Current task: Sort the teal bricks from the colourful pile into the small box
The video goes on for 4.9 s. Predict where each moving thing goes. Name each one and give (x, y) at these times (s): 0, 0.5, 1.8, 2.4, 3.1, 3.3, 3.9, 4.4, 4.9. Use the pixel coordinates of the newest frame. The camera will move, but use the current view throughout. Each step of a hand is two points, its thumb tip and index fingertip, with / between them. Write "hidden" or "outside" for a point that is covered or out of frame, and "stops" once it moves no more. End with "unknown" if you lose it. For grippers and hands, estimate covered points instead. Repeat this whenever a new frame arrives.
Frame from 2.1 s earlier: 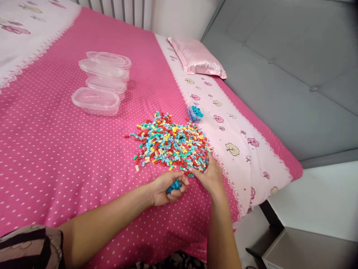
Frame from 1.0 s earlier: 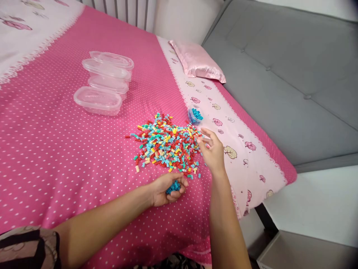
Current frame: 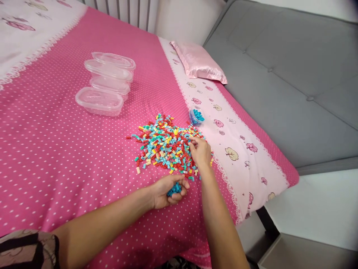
single teal brick: hidden hidden hidden hidden (186, 161) (186, 177) hidden hidden hidden
left hand: (183, 177)/(187, 187) (183, 177)/(187, 187) (185, 179)/(184, 185) (186, 177)/(185, 185) (184, 179)/(187, 186) (184, 176)/(187, 185) (185, 178)/(186, 188) (190, 180)/(187, 188) (183, 172)/(187, 177)
right hand: (191, 143)/(189, 138) (196, 151)/(194, 147) (170, 156)/(166, 150) (162, 151)/(161, 148) (188, 161)/(187, 159) (189, 178)/(186, 175) (194, 183)/(205, 167) (191, 155)/(199, 145) (207, 163)/(204, 156)

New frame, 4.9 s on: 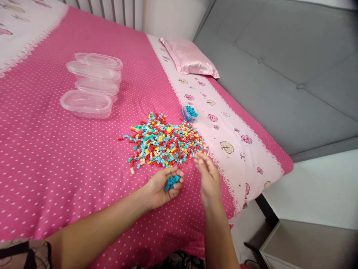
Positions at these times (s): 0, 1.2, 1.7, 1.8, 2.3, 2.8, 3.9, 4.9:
handful of teal bricks: (172, 182) (165, 183) (183, 196) (187, 205) (207, 189) (213, 191) (217, 121) hidden
left hand: (177, 169)/(181, 174) (162, 167)/(180, 154) outside/(206, 198) outside/(210, 205) outside/(226, 248) outside/(218, 234) (230, 214)/(220, 208) (159, 116)/(155, 116)

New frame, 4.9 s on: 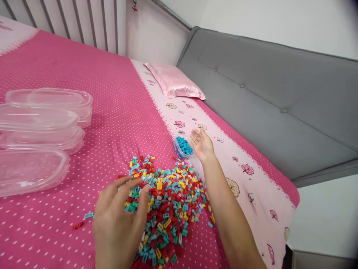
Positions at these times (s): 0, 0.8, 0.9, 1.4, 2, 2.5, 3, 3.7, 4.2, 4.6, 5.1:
pile of colourful bricks: (167, 205) (160, 208) (161, 206) (153, 207) (158, 207) (159, 207) (158, 208) (152, 210) (151, 208) (142, 209) (141, 211)
left hand: (148, 187)/(142, 181) (151, 189)/(135, 176) (151, 189)/(135, 176) (140, 181)/(136, 172) (137, 180)/(133, 170) (154, 185)/(142, 172) (168, 194)/(156, 175) (131, 248)/(127, 193) (141, 221)/(129, 189) (130, 210)/(134, 187) (121, 199)/(129, 183)
right hand: (202, 128)/(195, 129) (192, 179)/(191, 170) (191, 174)/(186, 168) (172, 159)/(161, 156) (188, 154)/(183, 152) (169, 165)/(166, 162) (167, 170)/(157, 163) (186, 226)/(178, 172) outside/(172, 217) (148, 211)/(145, 188) (149, 172)/(152, 162)

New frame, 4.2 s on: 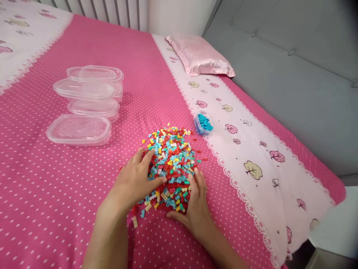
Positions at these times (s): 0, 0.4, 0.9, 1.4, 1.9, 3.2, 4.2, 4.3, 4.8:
pile of colourful bricks: (171, 169) (164, 167) (163, 167) (168, 161) (176, 158) (174, 161) (173, 161) (174, 161) (177, 163)
left hand: (163, 175)/(153, 152) (155, 164)/(157, 150) (149, 155)/(154, 147) (99, 140)/(111, 131) (121, 141)/(128, 134) (162, 147)/(143, 141) (157, 142)/(166, 137) (156, 141)/(166, 137) (155, 141)/(173, 137)
right hand: (168, 213)/(189, 176) (169, 169)/(168, 150) (171, 135)/(174, 129) (113, 221)/(105, 212) (143, 155)/(142, 157) (196, 139)/(192, 142) (189, 136)/(176, 138) (192, 135)/(179, 135) (200, 129)/(182, 126)

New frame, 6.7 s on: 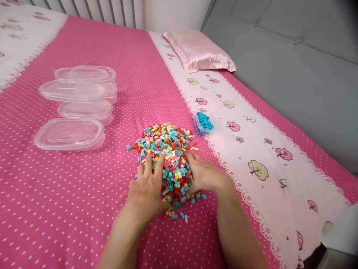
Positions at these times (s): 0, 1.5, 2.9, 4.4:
left hand: (165, 201)/(163, 154) (175, 159)/(159, 139) (165, 193)/(160, 153) (175, 160)/(163, 137)
right hand: (188, 201)/(182, 154) (187, 148)/(184, 130) unknown

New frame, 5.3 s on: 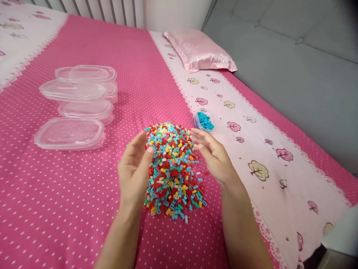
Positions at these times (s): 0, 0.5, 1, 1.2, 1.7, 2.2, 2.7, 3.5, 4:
pile of colourful bricks: (172, 169) (170, 169) (171, 168) (172, 168) (175, 169) (168, 167) (169, 160) (166, 157) (169, 166)
right hand: (197, 143)/(191, 128) (186, 140)/(187, 131) (183, 138)/(178, 129) (185, 138)/(177, 131) (192, 139)/(174, 136) (162, 180)/(152, 157) (160, 240)/(142, 215) (157, 201)/(147, 193) (187, 150)/(177, 141)

